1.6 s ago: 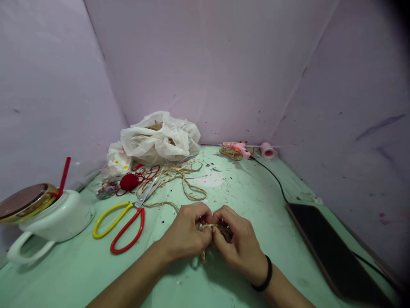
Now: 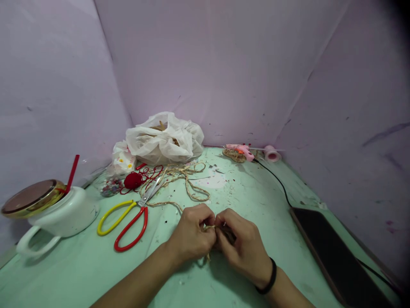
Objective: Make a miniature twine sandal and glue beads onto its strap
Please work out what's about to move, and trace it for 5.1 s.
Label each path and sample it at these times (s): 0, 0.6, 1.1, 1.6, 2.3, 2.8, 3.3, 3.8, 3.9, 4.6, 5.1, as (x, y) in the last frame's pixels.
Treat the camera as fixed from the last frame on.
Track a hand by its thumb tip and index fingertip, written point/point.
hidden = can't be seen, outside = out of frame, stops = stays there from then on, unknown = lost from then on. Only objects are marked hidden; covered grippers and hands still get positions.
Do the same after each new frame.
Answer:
miniature twine sandal: (211, 237) (209, 241) (211, 245) (206, 258) (211, 270) (208, 270) (216, 234) (218, 236) (215, 238) (213, 246) (223, 228)
left hand: (209, 230)/(212, 232) (211, 231)/(212, 226) (213, 232)/(213, 233) (204, 243)/(213, 251) (201, 257)/(205, 268) (200, 257)/(202, 260) (213, 219)/(213, 221) (210, 224)/(212, 224) (211, 222)/(211, 222) (214, 226)/(211, 217) (212, 213)/(216, 205)
right hand: (220, 232)/(217, 233) (220, 232)/(216, 231) (220, 235)/(218, 239) (216, 245)/(213, 249) (216, 257)/(222, 261) (214, 256)/(214, 258) (218, 220)/(220, 225) (214, 223)/(215, 225) (214, 222)/(216, 224) (216, 219)/(214, 221) (224, 209)/(226, 214)

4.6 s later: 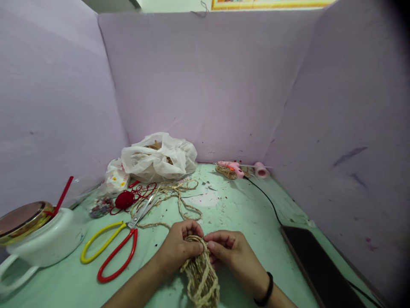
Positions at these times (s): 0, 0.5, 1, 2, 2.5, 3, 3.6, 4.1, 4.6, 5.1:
miniature twine sandal: (201, 272) (212, 251) (199, 255) (193, 258) (194, 264) (181, 244) (191, 260) (207, 251) (204, 245) (203, 250)
left hand: (203, 249)/(201, 238) (201, 234)/(205, 226) (208, 241)/(206, 234) (206, 249)/(204, 238) (209, 252)/(212, 235) (194, 231)/(195, 226) (204, 249)/(201, 240) (208, 238)/(206, 232) (193, 235)/(193, 222) (199, 234)/(196, 229)
right hand: (204, 242)/(203, 243) (214, 230)/(216, 235) (211, 232)/(212, 240) (211, 245)/(206, 244) (213, 246)/(212, 255) (224, 223)/(217, 215) (211, 242)/(207, 247) (212, 235)/(216, 238) (213, 233)/(214, 232) (211, 235)/(207, 224)

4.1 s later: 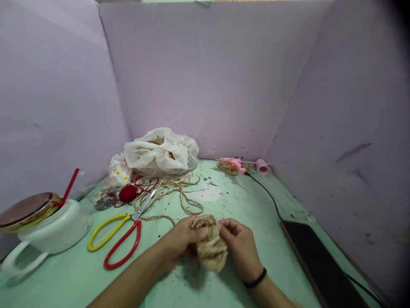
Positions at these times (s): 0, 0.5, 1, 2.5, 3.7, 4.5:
miniature twine sandal: (209, 242) (206, 236) (205, 241) (220, 250) (211, 240) (210, 240)
left hand: (210, 229)/(209, 224) (195, 227)/(195, 215) (201, 226)/(198, 222) (202, 237)/(204, 246) (207, 226)/(207, 223) (197, 230)/(198, 213)
right hand: (214, 227)/(218, 230) (215, 225)/(216, 225) (213, 227)/(209, 217) (209, 233)/(209, 230) (219, 227)/(215, 219) (215, 219)/(215, 226)

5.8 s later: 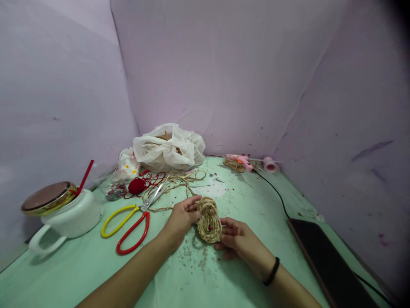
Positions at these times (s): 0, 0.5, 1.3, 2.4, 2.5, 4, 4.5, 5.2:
miniature twine sandal: (208, 220) (210, 226) (211, 233) (211, 231) (211, 232) (211, 212) (205, 213) (207, 214)
left hand: (204, 214)/(203, 198) (203, 220)/(205, 211) (196, 227)/(202, 228) (202, 222)/(205, 223) (201, 225)/(206, 225) (206, 214)/(204, 213) unknown
right hand: (217, 240)/(212, 227) (221, 224)/(215, 214) (219, 228)/(216, 226) (222, 221)/(220, 218) (220, 224)/(216, 223) (220, 220)/(221, 223) (212, 222)/(211, 222) (215, 226)/(215, 235)

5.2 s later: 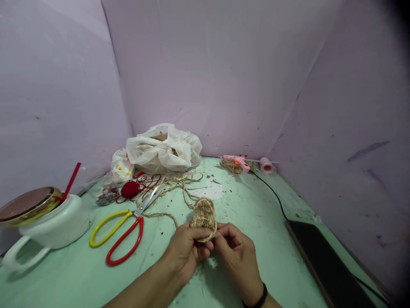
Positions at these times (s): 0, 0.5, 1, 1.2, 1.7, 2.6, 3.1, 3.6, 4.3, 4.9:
miniature twine sandal: (204, 219) (203, 217) (208, 220) (219, 216) (217, 219) (216, 223) (215, 221) (204, 213) (209, 215) (200, 238)
left hand: (211, 232)/(215, 229) (208, 230)/(210, 228) (218, 234)/(217, 228) (216, 230)/(218, 223) (211, 229)/(211, 228) (202, 233)/(196, 245) (204, 222)/(206, 227) (197, 216)/(194, 219) (206, 229)/(207, 223) (202, 229)/(202, 229)
right hand: (213, 232)/(213, 242) (212, 231)/(212, 238) (211, 228)/(217, 228) (222, 218)/(222, 221) (218, 222)/(221, 219) (218, 224)/(221, 222) (215, 225)/(220, 221) (222, 221)/(229, 216) (220, 218)/(223, 214) (210, 230)/(209, 220)

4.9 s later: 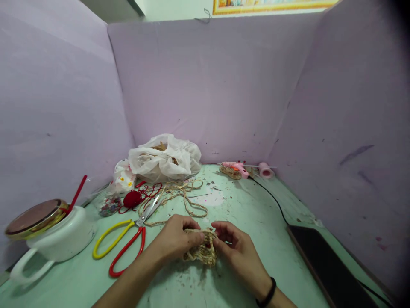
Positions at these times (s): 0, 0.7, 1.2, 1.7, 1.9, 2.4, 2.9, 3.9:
miniature twine sandal: (202, 246) (200, 229) (201, 231) (201, 231) (202, 231) (199, 229) (198, 232) (195, 232)
pink hot glue gun: (237, 168) (237, 168) (240, 161) (242, 154) (260, 141) (313, 79) (255, 239) (229, 239)
left hand: (204, 237)/(204, 237) (194, 222)/(196, 225) (190, 230)/(196, 224) (187, 235)/(197, 226) (189, 232)/(197, 226) (188, 231)/(195, 226) (188, 231)/(194, 227) (189, 233)/(193, 229)
right hand: (211, 237)/(211, 227) (346, 216)/(343, 213) unknown

